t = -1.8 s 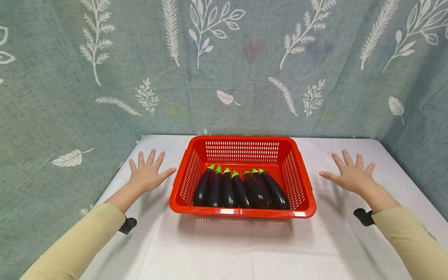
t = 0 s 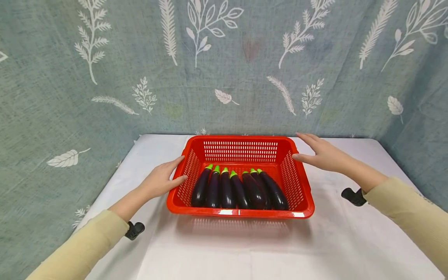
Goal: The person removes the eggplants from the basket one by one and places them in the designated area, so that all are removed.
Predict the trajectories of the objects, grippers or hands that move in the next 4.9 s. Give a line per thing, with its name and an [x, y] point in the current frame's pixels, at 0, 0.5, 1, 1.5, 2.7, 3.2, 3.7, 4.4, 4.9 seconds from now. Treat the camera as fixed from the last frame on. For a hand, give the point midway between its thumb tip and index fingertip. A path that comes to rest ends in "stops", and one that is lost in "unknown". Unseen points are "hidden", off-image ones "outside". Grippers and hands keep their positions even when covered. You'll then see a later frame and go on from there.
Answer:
dark purple eggplant: [274, 191] [274, 191] [274, 191] [274, 191] [274, 191] [274, 192] [274, 192] [271, 184] [273, 173]
right hand: [286, 145] [276, 137] [266, 135] [260, 137] [253, 167] [256, 175] [256, 178] [254, 168] [257, 155]

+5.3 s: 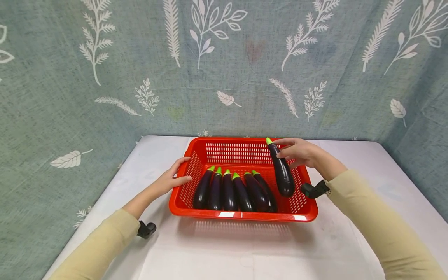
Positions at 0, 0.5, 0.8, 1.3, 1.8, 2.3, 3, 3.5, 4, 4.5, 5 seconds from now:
dark purple eggplant: [282, 169] [292, 159] [303, 156] [312, 158] [317, 162] [318, 169] [319, 175] [319, 174] [308, 168] stops
right hand: [266, 150] [281, 137] [290, 135] [301, 138] [309, 144] [309, 152] [310, 159] [310, 161] [311, 161] [312, 157] [310, 150]

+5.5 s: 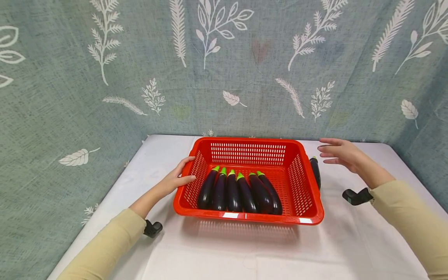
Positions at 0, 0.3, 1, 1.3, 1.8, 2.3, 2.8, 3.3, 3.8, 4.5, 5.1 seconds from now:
dark purple eggplant: [272, 193] [272, 193] [272, 193] [272, 193] [272, 193] [272, 193] [273, 195] [274, 195] [273, 193] [272, 182] [277, 173]
right hand: [309, 143] [299, 140] [275, 137] [262, 144] [252, 156] [249, 167] [251, 173] [253, 179] [252, 178] [254, 166] [260, 156]

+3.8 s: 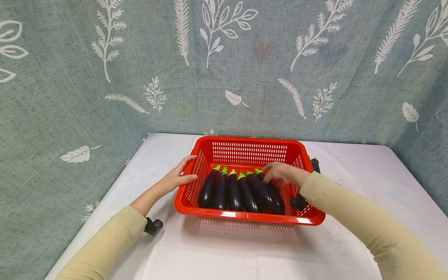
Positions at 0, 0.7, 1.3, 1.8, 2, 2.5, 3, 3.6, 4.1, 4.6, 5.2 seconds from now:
dark purple eggplant: [274, 193] [274, 181] [279, 173] [286, 166] [292, 163] [320, 160] [336, 163] [338, 171] [335, 176] stops
right hand: [253, 177] [255, 166] [262, 156] [270, 147] [278, 144] [305, 141] [319, 145] [326, 153] [322, 161] [320, 164] [319, 166]

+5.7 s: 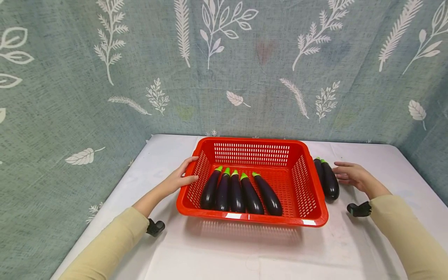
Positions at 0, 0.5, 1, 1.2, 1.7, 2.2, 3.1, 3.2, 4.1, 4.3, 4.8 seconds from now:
right hand: [324, 166] [328, 161] [324, 149] [320, 144] [306, 137] [281, 142] [253, 157] [251, 159] [249, 179] stops

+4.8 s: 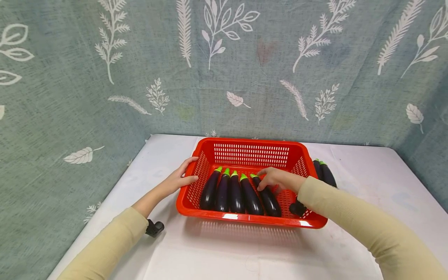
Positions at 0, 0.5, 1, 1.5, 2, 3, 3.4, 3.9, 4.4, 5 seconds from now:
dark purple eggplant: [267, 196] [265, 192] [267, 186] [272, 177] [285, 164] [322, 164] [335, 166] [345, 170] [348, 177] [345, 181]
right hand: [249, 182] [248, 176] [251, 168] [258, 158] [273, 145] [311, 145] [323, 147] [332, 152] [335, 160] [331, 165]

